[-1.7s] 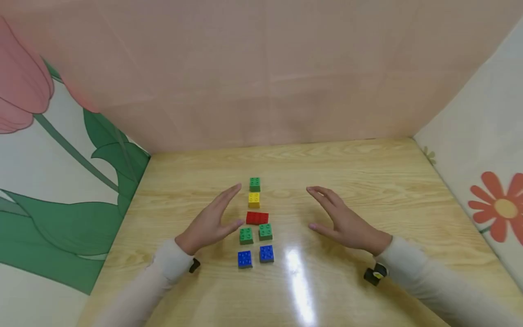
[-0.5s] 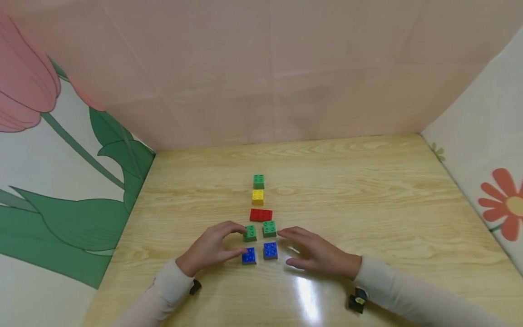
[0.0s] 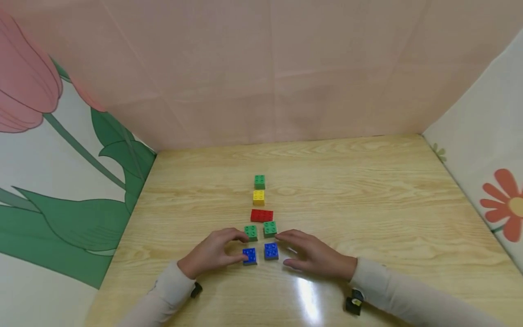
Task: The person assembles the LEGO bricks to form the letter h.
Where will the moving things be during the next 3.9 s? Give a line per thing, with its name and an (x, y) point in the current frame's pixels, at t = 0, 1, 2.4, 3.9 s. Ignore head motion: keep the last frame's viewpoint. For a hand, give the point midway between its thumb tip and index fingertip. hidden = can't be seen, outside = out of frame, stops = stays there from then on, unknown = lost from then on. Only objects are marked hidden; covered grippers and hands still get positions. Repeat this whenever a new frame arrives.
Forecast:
blue square LEGO brick: (250, 256) (250, 257) (256, 256) (267, 259)
left hand: (258, 251) (259, 258) (266, 258) (275, 253)

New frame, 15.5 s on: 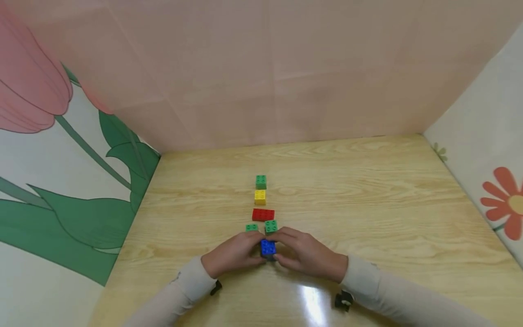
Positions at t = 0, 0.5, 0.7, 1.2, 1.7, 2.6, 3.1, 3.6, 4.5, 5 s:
blue square LEGO brick: (269, 258) (267, 258) (263, 259) (249, 257) (242, 252) (232, 241) (230, 237) stops
blue square LEGO brick: (268, 247) (266, 248) (261, 248) (247, 247) (238, 242) (230, 232) (226, 228) (225, 226) stops
left hand: (278, 252) (274, 253) (271, 253) (259, 252) (250, 247) (240, 237) (237, 234) (235, 231) (245, 217) (258, 221)
right hand: (279, 249) (284, 239) (286, 235) (289, 231) (288, 230) (287, 229) stops

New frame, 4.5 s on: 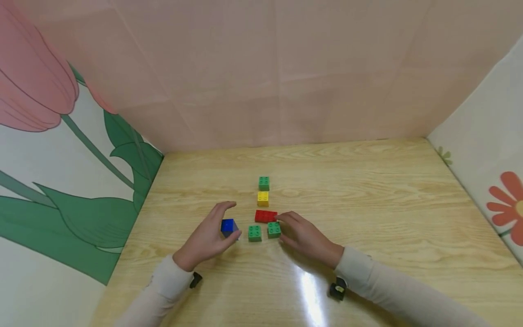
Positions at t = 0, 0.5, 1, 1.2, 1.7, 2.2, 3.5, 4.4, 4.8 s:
left hand: (248, 218) (261, 222) (269, 225) (270, 225) (273, 229) (271, 229) (268, 233) (272, 235) (275, 236)

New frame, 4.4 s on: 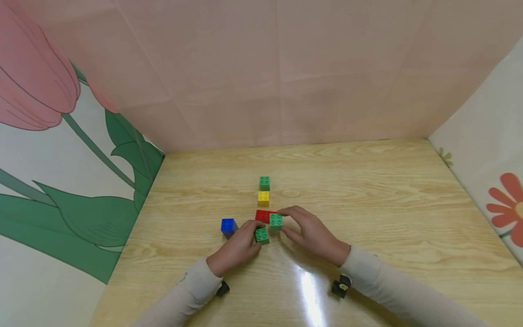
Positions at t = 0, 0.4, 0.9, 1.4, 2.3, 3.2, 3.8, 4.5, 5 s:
green square LEGO brick: (261, 235) (264, 236) (269, 240) stops
green square LEGO brick: (274, 225) (275, 223) (270, 227) (269, 231) stops
left hand: (272, 235) (275, 236) (279, 237) stops

